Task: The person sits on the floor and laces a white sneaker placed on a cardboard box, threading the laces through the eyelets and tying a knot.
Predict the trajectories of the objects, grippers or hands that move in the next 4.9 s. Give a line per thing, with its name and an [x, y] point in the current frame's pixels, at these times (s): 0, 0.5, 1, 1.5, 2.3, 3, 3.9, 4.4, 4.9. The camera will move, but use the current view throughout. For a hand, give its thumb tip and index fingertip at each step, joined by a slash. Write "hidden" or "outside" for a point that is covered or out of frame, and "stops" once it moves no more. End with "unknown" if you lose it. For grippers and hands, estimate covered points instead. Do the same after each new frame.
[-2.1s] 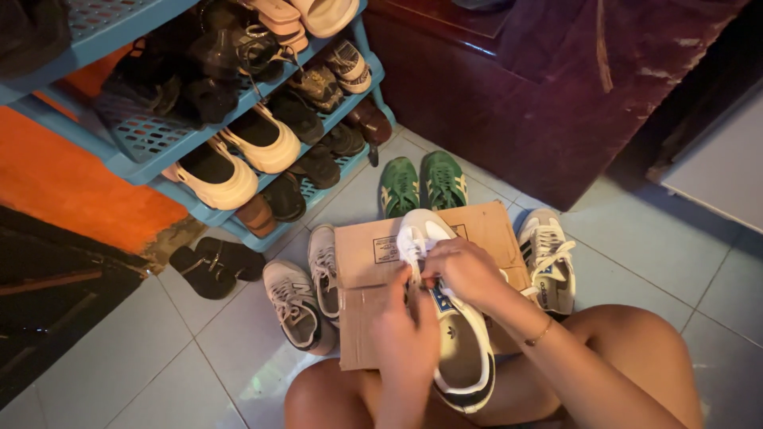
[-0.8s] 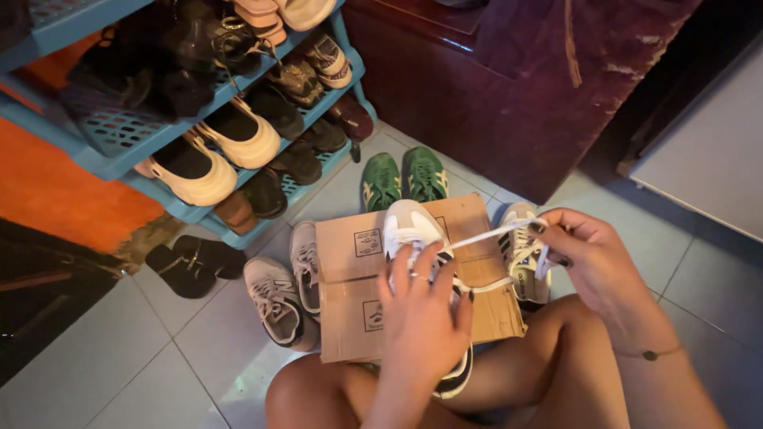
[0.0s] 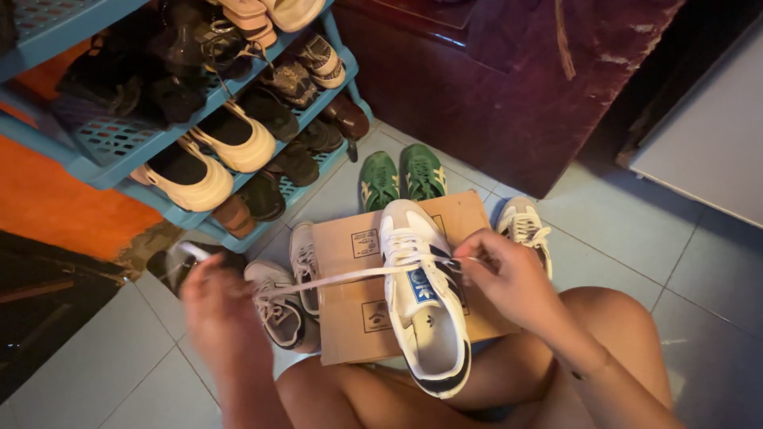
white shoelace: [387, 269] [410, 253] [402, 252] [405, 255] [406, 259] [419, 251] [426, 253] [433, 248] [415, 250]
left hand: [213, 277]/[212, 257] [410, 285]/[410, 254] [419, 274]/[413, 241] [422, 279]/[413, 239] [342, 322]/[327, 336] [415, 276]/[404, 248] [411, 270]/[400, 236] [409, 271]/[405, 239] [411, 311]/[421, 281]
right hand: [462, 263]/[456, 256] [450, 262]/[441, 254] [439, 271]/[436, 258] [439, 260]/[437, 252] [447, 289]/[457, 284] [440, 253]/[448, 266] [462, 263]/[455, 240] [436, 292]/[441, 267] [441, 292]/[450, 293]

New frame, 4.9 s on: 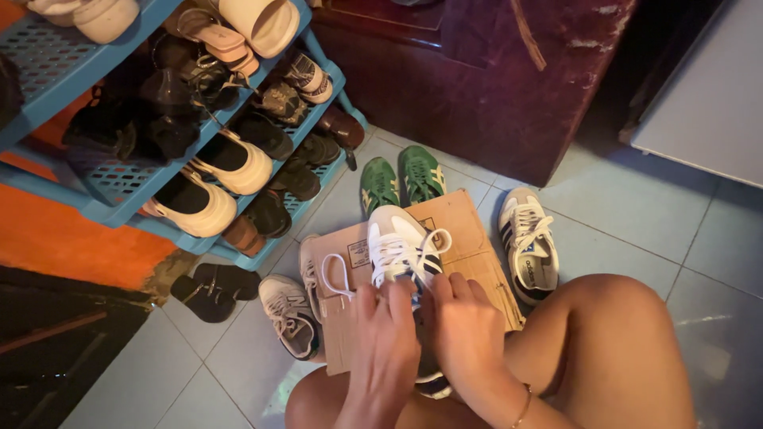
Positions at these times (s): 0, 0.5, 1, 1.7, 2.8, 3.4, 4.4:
white shoelace: [399, 257] [391, 264] [402, 249] [401, 251] [390, 261] [380, 265] [395, 265]
left hand: [401, 319]/[407, 288] [377, 358]/[363, 322] [393, 284]/[390, 255] [396, 281]/[390, 251] [403, 287]/[397, 290] [399, 295]/[386, 287] [369, 267]/[365, 252]
right hand: [430, 297]/[438, 297] [435, 273]/[438, 269] [424, 251]/[419, 251] [417, 257]/[412, 257] [430, 293]/[439, 273] [418, 265]/[405, 261] [432, 246]/[428, 251]

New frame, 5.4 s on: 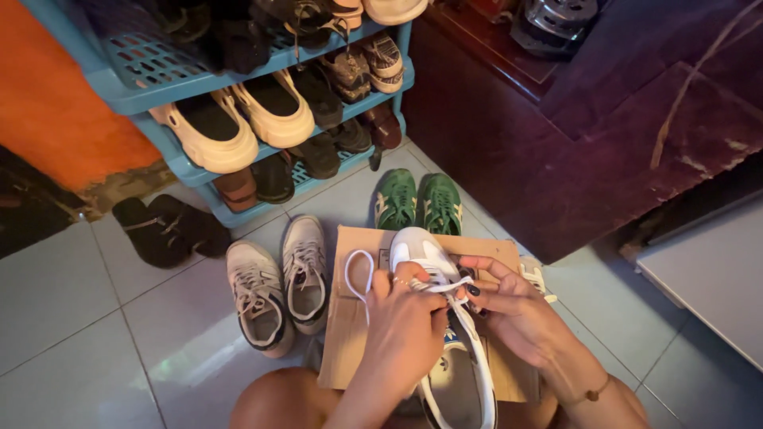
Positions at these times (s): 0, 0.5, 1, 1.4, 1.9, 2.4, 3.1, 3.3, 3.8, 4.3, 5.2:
left hand: [442, 313]/[445, 311] [447, 314]/[447, 310] [443, 320]/[445, 305] [440, 314]/[441, 315] [446, 315]/[443, 318] [453, 306]/[452, 293] [451, 319]/[443, 304] [448, 318]/[444, 309] [447, 310]/[434, 293] [453, 321]/[450, 326] [482, 314]/[474, 319]
right hand: [471, 293]/[460, 264] [465, 300]/[464, 286] [473, 297]/[474, 261] [473, 307]/[478, 246] [469, 300]/[476, 263] [486, 299]/[469, 275] [468, 284]/[464, 279] [472, 287]/[464, 282] [483, 344]/[482, 310] [473, 322]/[486, 321] [470, 335]/[474, 291]

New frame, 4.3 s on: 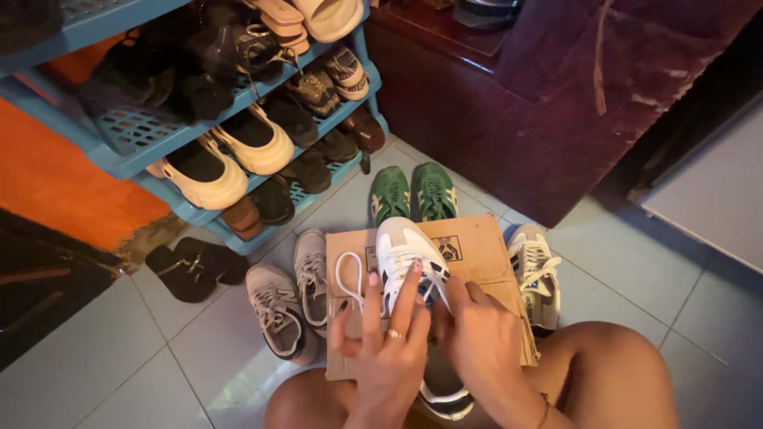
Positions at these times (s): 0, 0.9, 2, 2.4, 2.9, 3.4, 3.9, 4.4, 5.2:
white shoelace: [415, 268] [400, 271] [373, 283] [386, 268] [387, 263] [372, 272] [368, 274] [375, 271] [379, 270]
left hand: [415, 305]/[414, 311] [432, 294]/[424, 300] [357, 295]/[354, 293] [344, 330]/[341, 303] [365, 320]/[366, 319] [377, 292]/[374, 284] [371, 289]/[364, 284] [382, 288]/[376, 284] [382, 286]/[380, 282]
right hand: [443, 304]/[454, 300] [440, 316]/[435, 275] [391, 302]/[384, 274] [419, 216]/[411, 215] [403, 199]/[392, 194] [409, 302]/[404, 288] [402, 302]/[400, 286] [409, 299]/[405, 287] [410, 299]/[406, 285]

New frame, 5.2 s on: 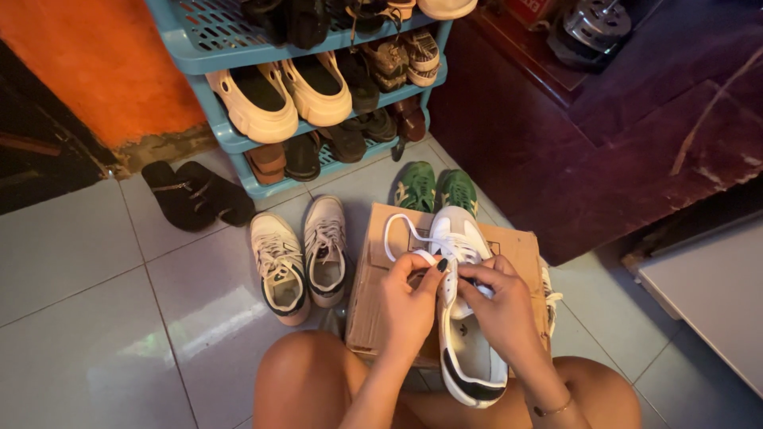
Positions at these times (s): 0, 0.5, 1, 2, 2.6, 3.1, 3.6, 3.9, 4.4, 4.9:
white sneaker with black stripes: [466, 305] [467, 306] [466, 305] [463, 299] [470, 303] [475, 303] stops
white shoelace: [441, 248] [442, 249] [444, 247] [463, 259] [500, 292] [459, 258] [471, 263] stops
left hand: [441, 264]/[438, 260] [442, 274]/[437, 271] [447, 272]/[442, 265] [436, 297]/[427, 264] [442, 297]/[434, 265] [452, 298]/[433, 250] [447, 301]/[449, 269] [442, 276]/[433, 241] [448, 264]/[456, 231] [446, 273]/[443, 254]
right hand: [459, 285]/[457, 271] [458, 287]/[457, 271] [458, 285]/[456, 272] [527, 331]/[526, 327] [687, 352]/[704, 357] [462, 283]/[463, 273] [496, 303]/[496, 297] [491, 294]/[493, 293] [476, 290]/[479, 281] [481, 307]/[487, 300]

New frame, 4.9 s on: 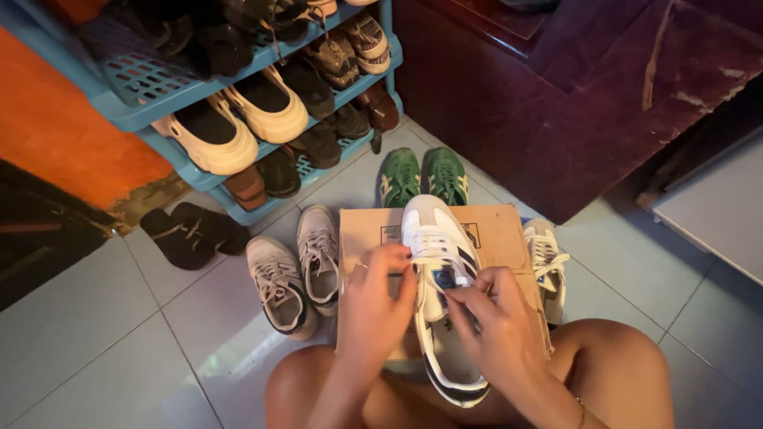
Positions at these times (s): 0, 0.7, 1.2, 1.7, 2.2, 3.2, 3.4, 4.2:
white sneaker with black stripes: [445, 298] [445, 297] [453, 298] [460, 295] stops
white shoelace: [433, 255] [431, 260] [446, 269] [471, 243] [454, 252] [439, 258] [437, 255] [443, 253]
left hand: [408, 273]/[400, 255] [427, 292]/[405, 250] [428, 296]/[426, 277] [491, 295]/[489, 274] [385, 228]/[395, 215] [451, 293]/[450, 256] [452, 296]/[449, 258] [452, 290]/[453, 254]
right hand: [450, 301]/[454, 292] [472, 307]/[458, 291] [493, 305]/[499, 298] [532, 234]/[523, 211] [537, 242]/[539, 233] [491, 263]/[474, 258] [496, 284]/[481, 264] [492, 275]/[473, 258]

